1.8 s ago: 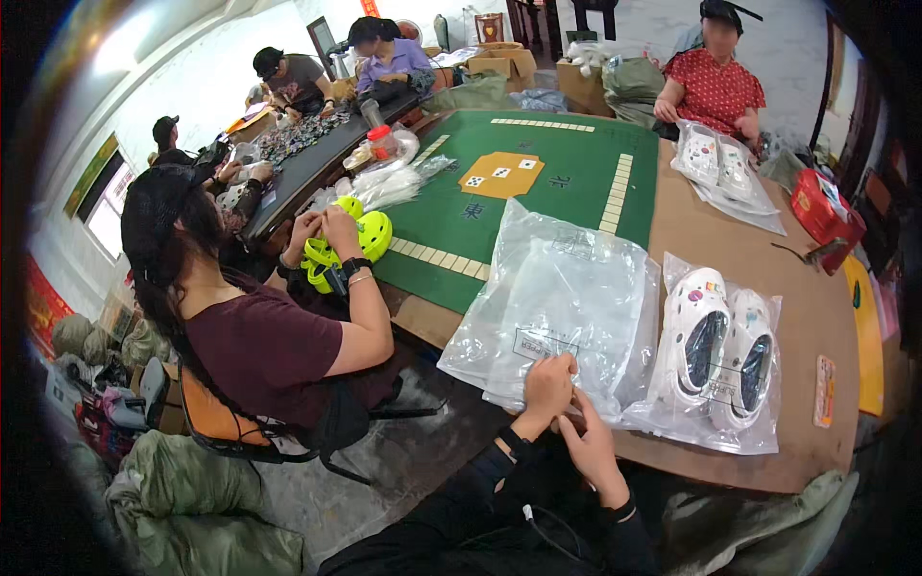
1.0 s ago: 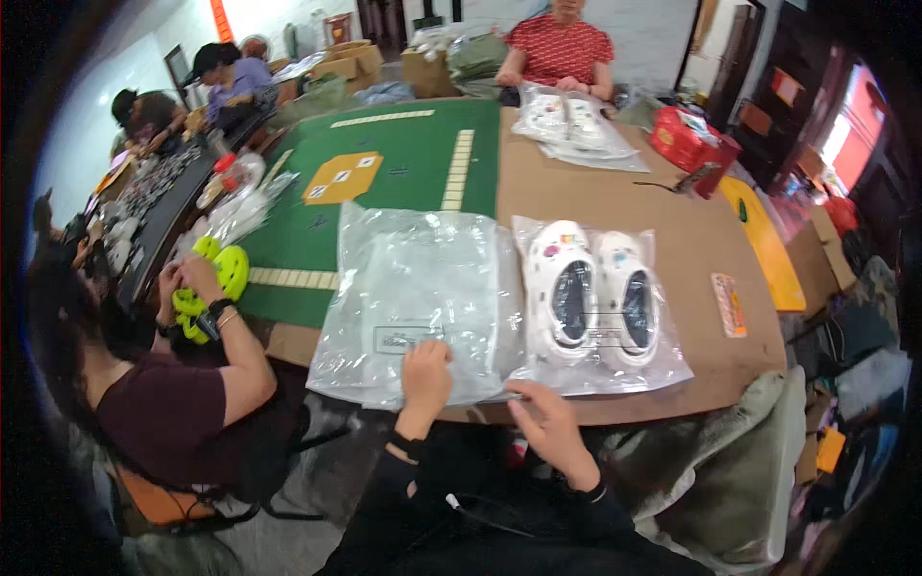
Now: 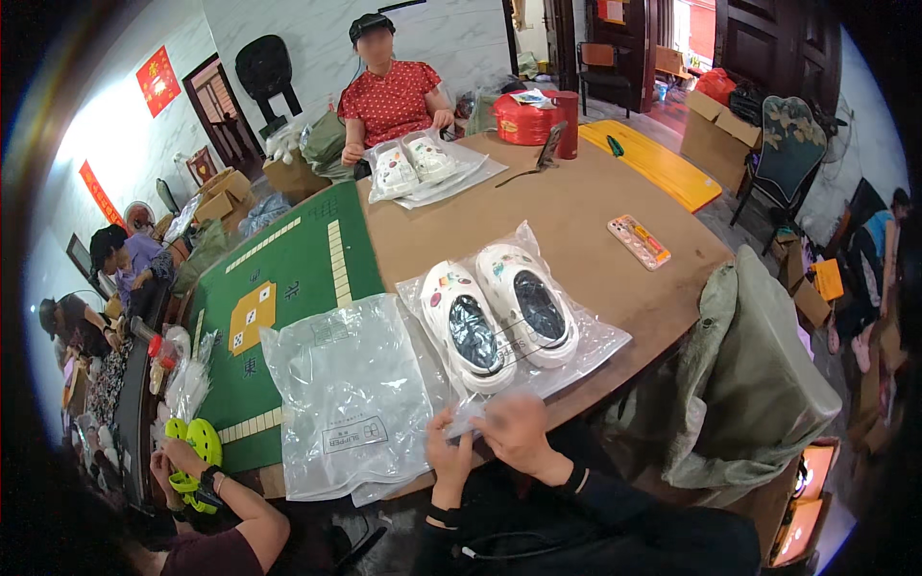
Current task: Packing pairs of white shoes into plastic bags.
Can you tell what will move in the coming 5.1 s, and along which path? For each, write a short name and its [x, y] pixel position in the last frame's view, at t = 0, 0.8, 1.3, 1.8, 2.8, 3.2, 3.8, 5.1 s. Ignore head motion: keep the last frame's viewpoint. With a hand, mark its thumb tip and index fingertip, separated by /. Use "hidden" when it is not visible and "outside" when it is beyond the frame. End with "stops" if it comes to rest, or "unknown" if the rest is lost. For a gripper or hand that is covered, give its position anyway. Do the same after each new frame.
right hand: [489, 431]/[479, 419] [495, 422]/[488, 411] [508, 410]/[504, 405] [523, 407]/[531, 392] [522, 403]/[523, 406] [525, 407]/[524, 409] [523, 407]/[525, 402] [524, 412]/[523, 410]

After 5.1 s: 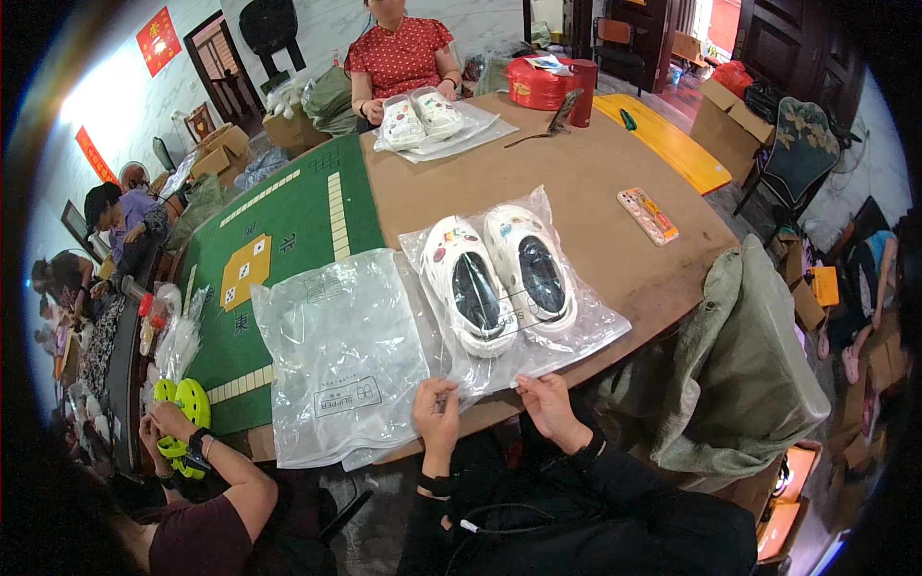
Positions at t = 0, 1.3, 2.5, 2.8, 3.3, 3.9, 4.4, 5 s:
left hand: [452, 392]/[452, 388] [451, 391]/[449, 386] [459, 389]/[447, 377] [460, 392]/[450, 378] [445, 392]/[429, 378] [484, 403]/[492, 394] [490, 402]/[493, 391] [460, 404]/[465, 394]
right hand: [523, 378]/[522, 377] [519, 377]/[520, 363] [527, 373]/[532, 360] [528, 374]/[530, 364] [518, 372]/[514, 374] [504, 380]/[500, 375] [505, 382]/[497, 384] [506, 380]/[501, 393]

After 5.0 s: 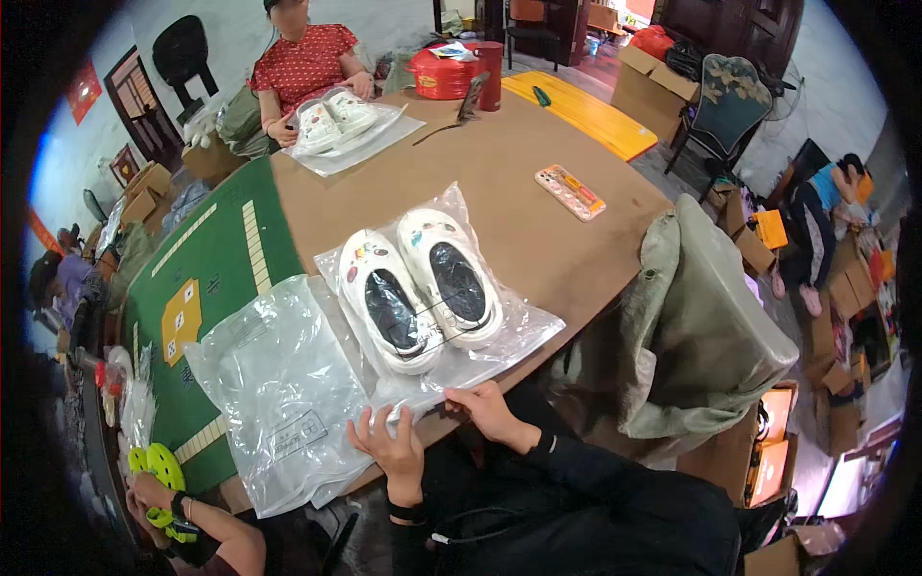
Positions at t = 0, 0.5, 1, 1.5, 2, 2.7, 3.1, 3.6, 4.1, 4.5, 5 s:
left hand: [406, 421]/[409, 411] [405, 419]/[395, 413] [407, 422]/[409, 408] [392, 410]/[388, 402] stops
right hand: [447, 389]/[444, 403] [444, 391]/[439, 401] [426, 410]/[426, 406] [428, 412]/[431, 408] [422, 461]/[409, 449] [419, 471]/[399, 455] [418, 474]/[403, 457] [421, 481]/[403, 461] [419, 479]/[401, 458] [418, 478]/[401, 455] [409, 448]/[397, 424]

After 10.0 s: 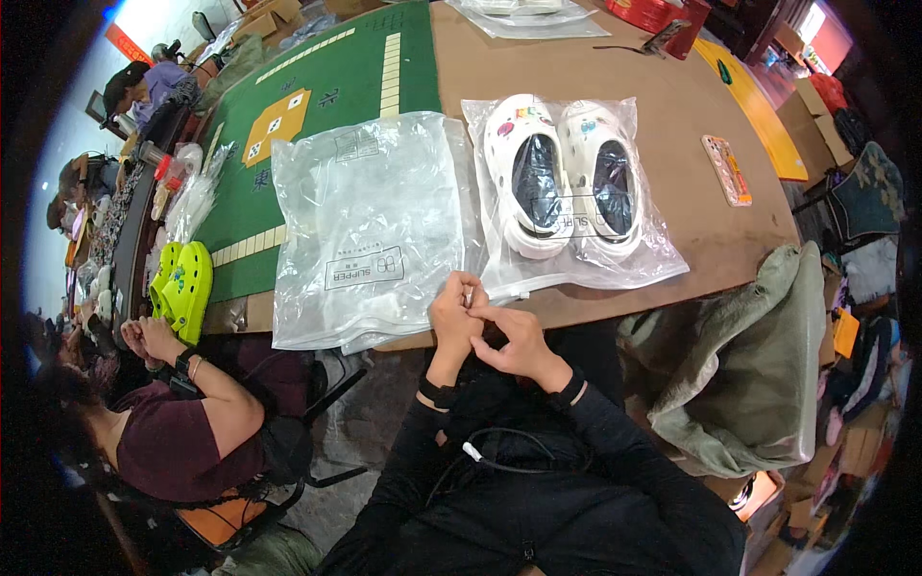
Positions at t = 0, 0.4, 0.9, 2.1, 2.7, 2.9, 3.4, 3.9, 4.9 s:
right hand: [481, 328]/[475, 314] [483, 329]/[475, 314] [483, 328]/[475, 313] [476, 331]/[476, 311] [478, 330]/[478, 310] [477, 334]/[476, 314] [480, 331]/[476, 313] [504, 308]/[506, 291] [568, 287]/[565, 276]

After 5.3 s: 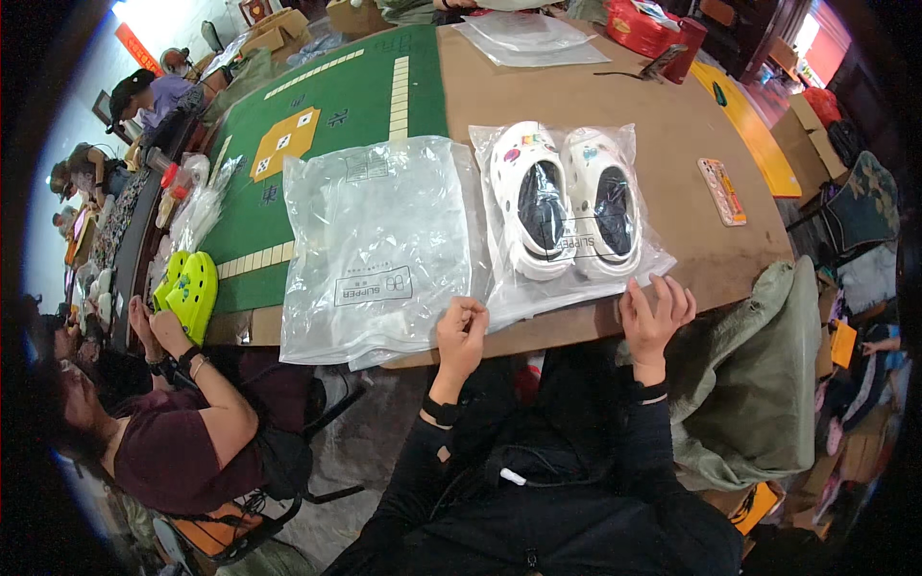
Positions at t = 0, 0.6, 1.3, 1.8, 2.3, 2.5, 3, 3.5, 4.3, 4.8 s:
left hand: [481, 312]/[478, 310] [474, 309]/[469, 307] [601, 326]/[613, 302] [619, 315]/[629, 299] [607, 316]/[616, 301] [600, 310]/[602, 298] [577, 301]/[573, 297] [575, 306]/[582, 295] [491, 304]/[506, 276] [601, 349]/[620, 329]
right hand: [634, 292]/[635, 283] [644, 291]/[647, 282] [627, 309]/[633, 300] [650, 314]/[650, 298] [647, 316]/[645, 304] [649, 313]/[647, 302] [617, 332]/[615, 321] [560, 289]/[558, 247] [653, 302]/[679, 298] [658, 292]/[653, 295]

